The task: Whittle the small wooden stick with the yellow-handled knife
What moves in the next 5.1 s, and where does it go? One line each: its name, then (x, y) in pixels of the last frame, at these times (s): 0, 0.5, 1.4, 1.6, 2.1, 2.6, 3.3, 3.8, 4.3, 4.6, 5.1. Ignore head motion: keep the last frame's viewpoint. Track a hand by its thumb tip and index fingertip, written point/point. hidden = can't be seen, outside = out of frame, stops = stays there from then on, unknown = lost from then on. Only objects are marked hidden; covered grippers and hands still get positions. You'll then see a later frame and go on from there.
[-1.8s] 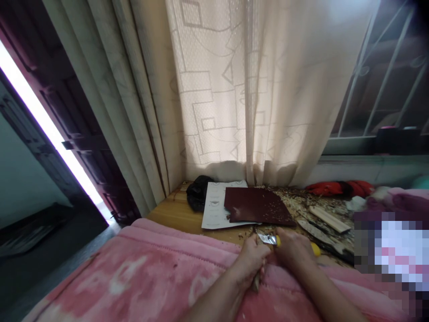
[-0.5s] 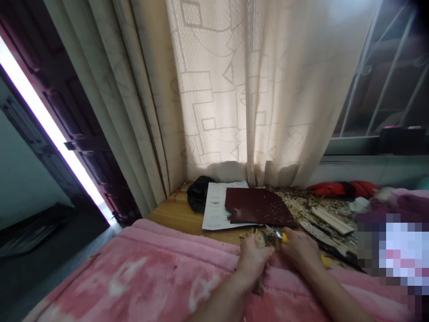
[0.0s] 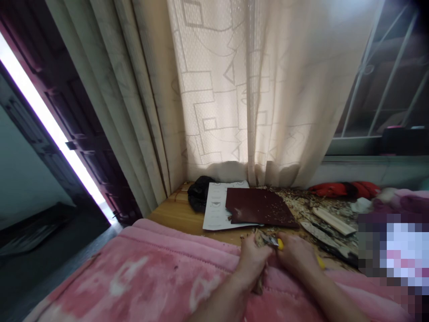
right hand: (279, 244)/(277, 240) (280, 244)/(277, 243) (272, 251)/(279, 245) (270, 250)/(279, 244) (270, 251)/(280, 244) (281, 246)/(282, 245) (279, 249)/(281, 249) (282, 248)/(281, 246) (276, 249)/(281, 248) stops

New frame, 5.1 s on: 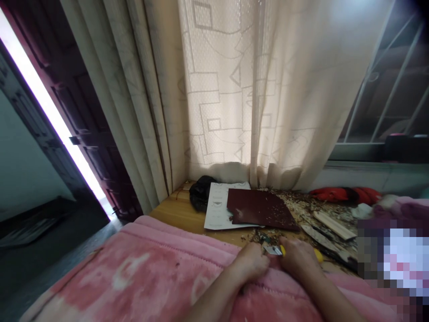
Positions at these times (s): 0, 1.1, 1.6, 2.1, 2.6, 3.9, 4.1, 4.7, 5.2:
yellow-handled utility knife: (283, 250) (282, 251) (287, 241) (284, 243) (284, 247) (281, 246) stops
left hand: (267, 260)/(275, 259) (270, 259)/(275, 257) (268, 263)/(274, 263) (267, 250)/(266, 253) (267, 246)/(265, 246) (269, 248)/(269, 244) (269, 247)/(269, 242) (268, 248)/(269, 243) (269, 248)/(269, 246)
right hand: (275, 251)/(282, 250) (278, 250)/(282, 250) (288, 244)/(287, 243) (284, 245)/(283, 245) (284, 246)/(283, 247) (278, 243)/(274, 241) stops

